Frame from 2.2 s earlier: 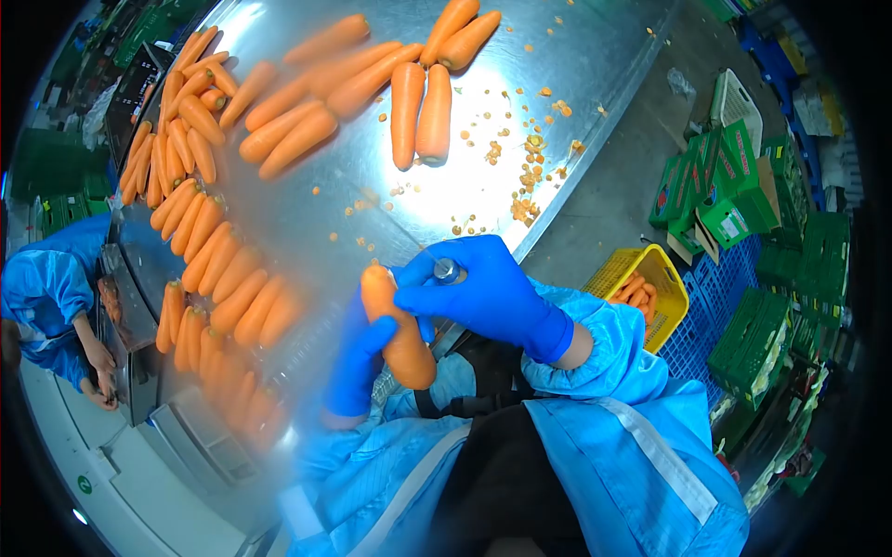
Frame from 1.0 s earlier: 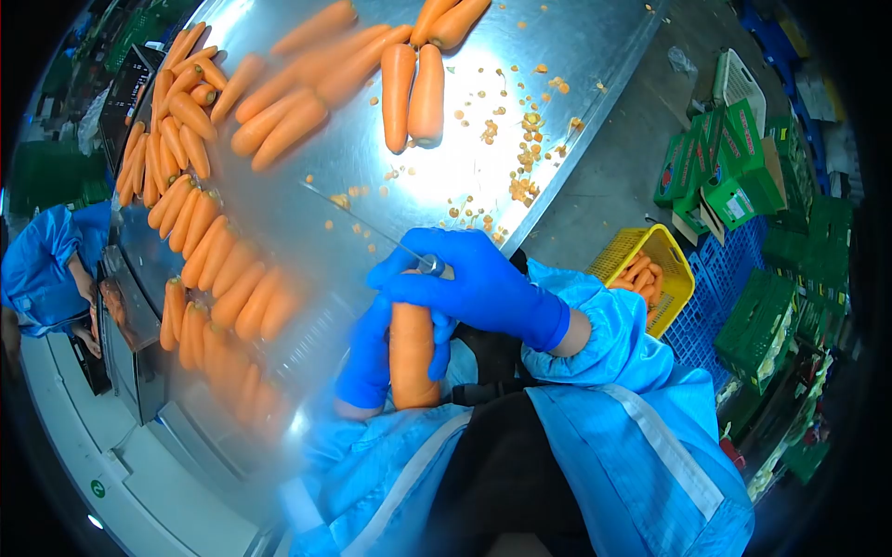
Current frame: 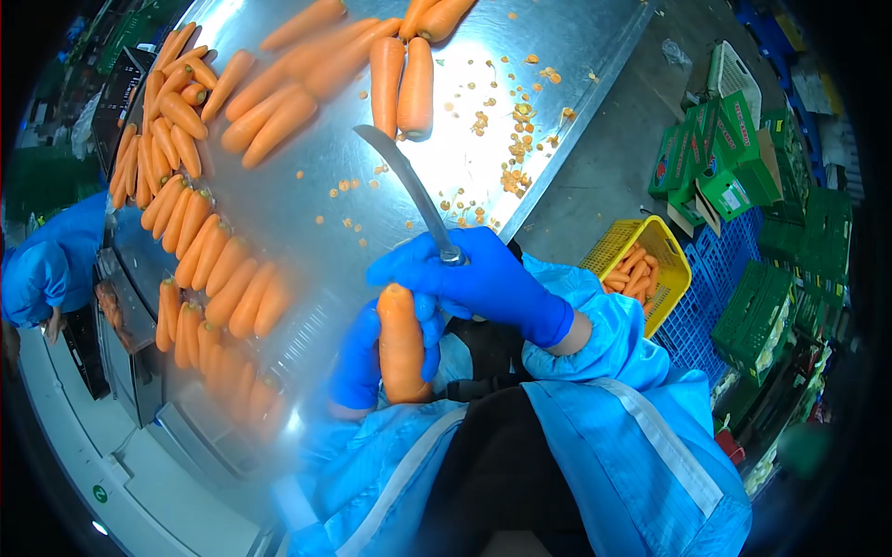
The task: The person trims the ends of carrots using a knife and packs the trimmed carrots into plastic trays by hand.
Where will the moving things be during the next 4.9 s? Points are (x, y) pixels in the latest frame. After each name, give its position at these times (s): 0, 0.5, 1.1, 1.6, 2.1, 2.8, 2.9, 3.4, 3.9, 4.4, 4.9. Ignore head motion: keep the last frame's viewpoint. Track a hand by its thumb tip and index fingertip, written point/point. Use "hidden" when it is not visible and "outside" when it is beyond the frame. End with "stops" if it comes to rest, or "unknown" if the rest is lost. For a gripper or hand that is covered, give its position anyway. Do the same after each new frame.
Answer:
curved knife: (429, 216) (393, 313) (408, 298) (396, 312) (411, 289) (409, 295) (418, 289) (396, 269) (513, 198) (484, 199) (486, 166)
large carrot: (401, 345) (389, 343) (385, 345) (387, 343) (380, 341) (391, 356) (387, 352) (380, 348) (301, 361) (291, 350) (296, 345)
left hand: (363, 308)/(412, 305) (372, 302)/(384, 290) (344, 311)/(381, 296) (360, 304)/(393, 296) (352, 298)/(380, 297) (359, 305)/(385, 305) (336, 305)/(384, 298) (338, 297)/(365, 303) (270, 336)/(283, 322) (322, 337)/(302, 320) (309, 214)/(301, 196)
right hand: (396, 278)/(389, 263) (409, 326)/(433, 291) (416, 318)/(446, 285) (415, 327)/(445, 293) (425, 312)/(441, 272) (424, 313)/(441, 275) (416, 327)/(423, 285) (396, 313)/(399, 297) (479, 228)/(476, 219) (462, 228)/(468, 228) (477, 186)/(485, 186)

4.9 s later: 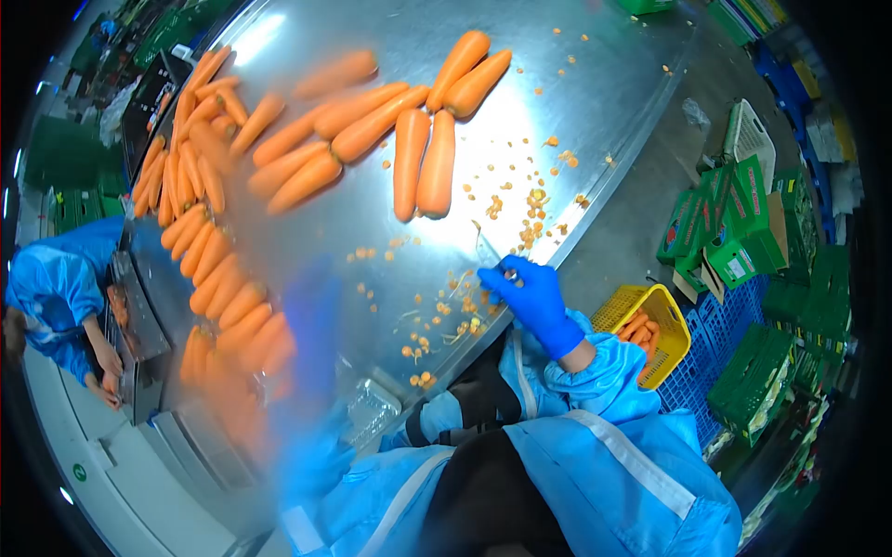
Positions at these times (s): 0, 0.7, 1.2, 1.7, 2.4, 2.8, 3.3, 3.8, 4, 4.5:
curved knife: (495, 258) (496, 263) (395, 380) (456, 281) (449, 281) (406, 359) (359, 340) (325, 343) (308, 369) (369, 357)
large carrot: (282, 351) (282, 351) (282, 351) (282, 351) (282, 351) (282, 351) (282, 351) (287, 412) (298, 414) (317, 407)
large carrot: (410, 163) (371, 228) (358, 347) (363, 365) (362, 363) (371, 396) (356, 388) (309, 362) (307, 383) (309, 383)
left hand: (327, 283)/(321, 264) (371, 246)/(359, 214) (326, 351)/(342, 330) (320, 361)/(346, 341) (316, 354)/(344, 336) (344, 375)/(390, 383) (302, 404)/(306, 388) (323, 406)/(304, 391) (327, 418)/(314, 408) (264, 434)/(244, 446)
right hand: (484, 278)/(492, 276) (487, 287)/(492, 280) (424, 378)/(422, 362) (446, 317)/(447, 312) (450, 317)/(447, 298) (398, 399)/(358, 345) (361, 395)/(347, 357) (318, 374)/(310, 333) (320, 390)/(301, 357) (354, 369)/(349, 353)

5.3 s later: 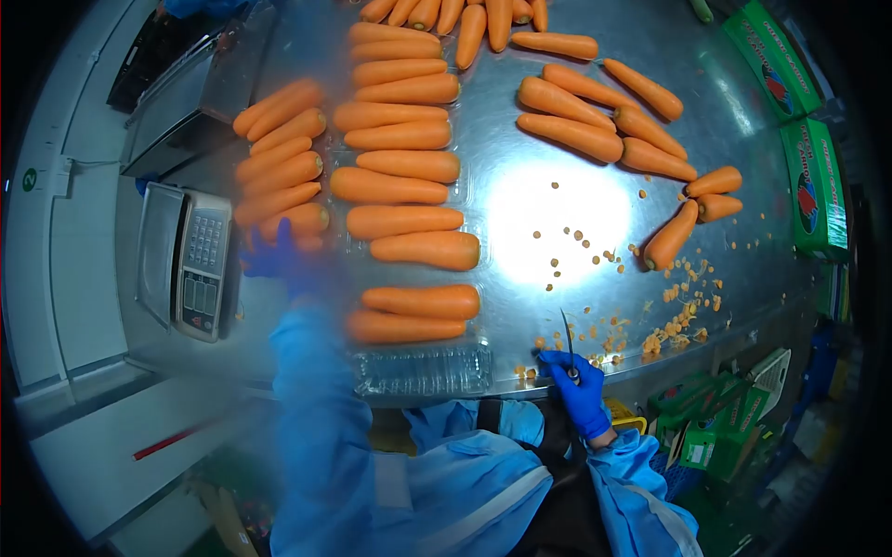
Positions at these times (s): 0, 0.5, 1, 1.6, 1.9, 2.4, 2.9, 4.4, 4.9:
plastic tray of carrots: (277, 109) (277, 109) (299, 91) (303, 76) (303, 76) (303, 76) (303, 76) (302, 40) (303, 27)
plastic tray of carrots: (280, 145) (280, 145) (280, 145) (285, 142) (289, 124) (289, 124) (289, 124) (295, 76) (295, 56)
plastic tray of carrots: (279, 188) (279, 188) (279, 188) (279, 188) (295, 175) (292, 163) (292, 163) (290, 105) (289, 85)
plastic tray of carrots: (287, 233) (303, 239) (303, 239) (303, 239) (303, 239) (286, 226) (279, 210) (280, 142) (285, 118)
left hand: (287, 220)/(257, 226) (240, 174)/(212, 170) (270, 121)/(255, 116) (261, 183)/(246, 180) (266, 157)/(246, 155) (305, 219)/(283, 197) (277, 192)/(272, 174) (316, 125)/(289, 101) (361, 178)/(336, 145)

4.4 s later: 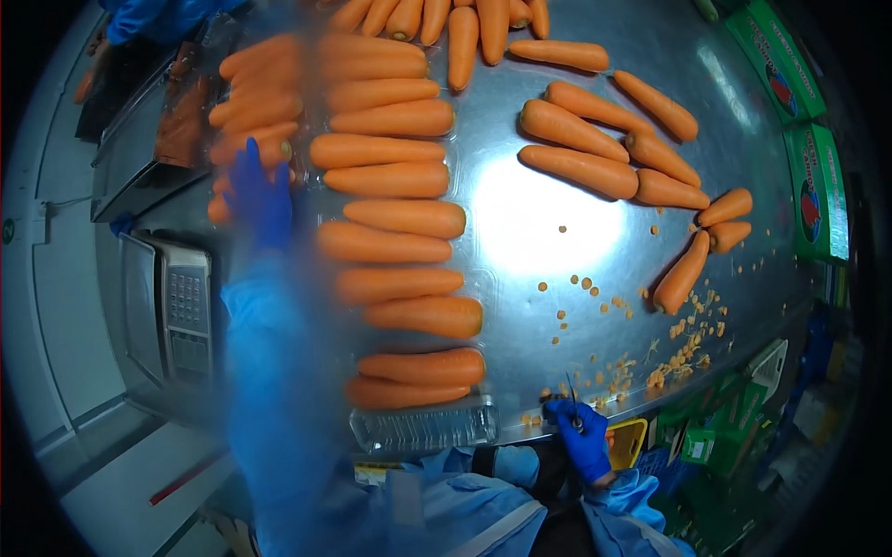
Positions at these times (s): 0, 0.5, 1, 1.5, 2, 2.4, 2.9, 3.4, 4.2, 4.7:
large carrot: (406, 394) (406, 394) (398, 389) (269, 339) (257, 205) (247, 217) stops
large carrot: (424, 368) (424, 368) (410, 366) (268, 319) (260, 183) (252, 191) stops
clear plastic tray: (415, 382) (415, 382) (405, 377) (268, 329) (259, 193) (249, 204) stops
plastic tray of carrots: (261, 63) (264, 44) stops
plastic tray of carrots: (256, 107) (257, 80) stops
plastic tray of carrots: (254, 145) (252, 118) stops
plastic tray of carrots: (248, 189) (249, 159) stops
left hand: (286, 165)/(251, 142) (342, 244)/(308, 208) (414, 404)/(408, 362) (277, 330)/(253, 320) (282, 199)/(244, 181) (382, 356)/(377, 337) (429, 418)/(430, 407) (424, 422)/(417, 414) (393, 390)/(393, 388) (398, 343)/(401, 340)

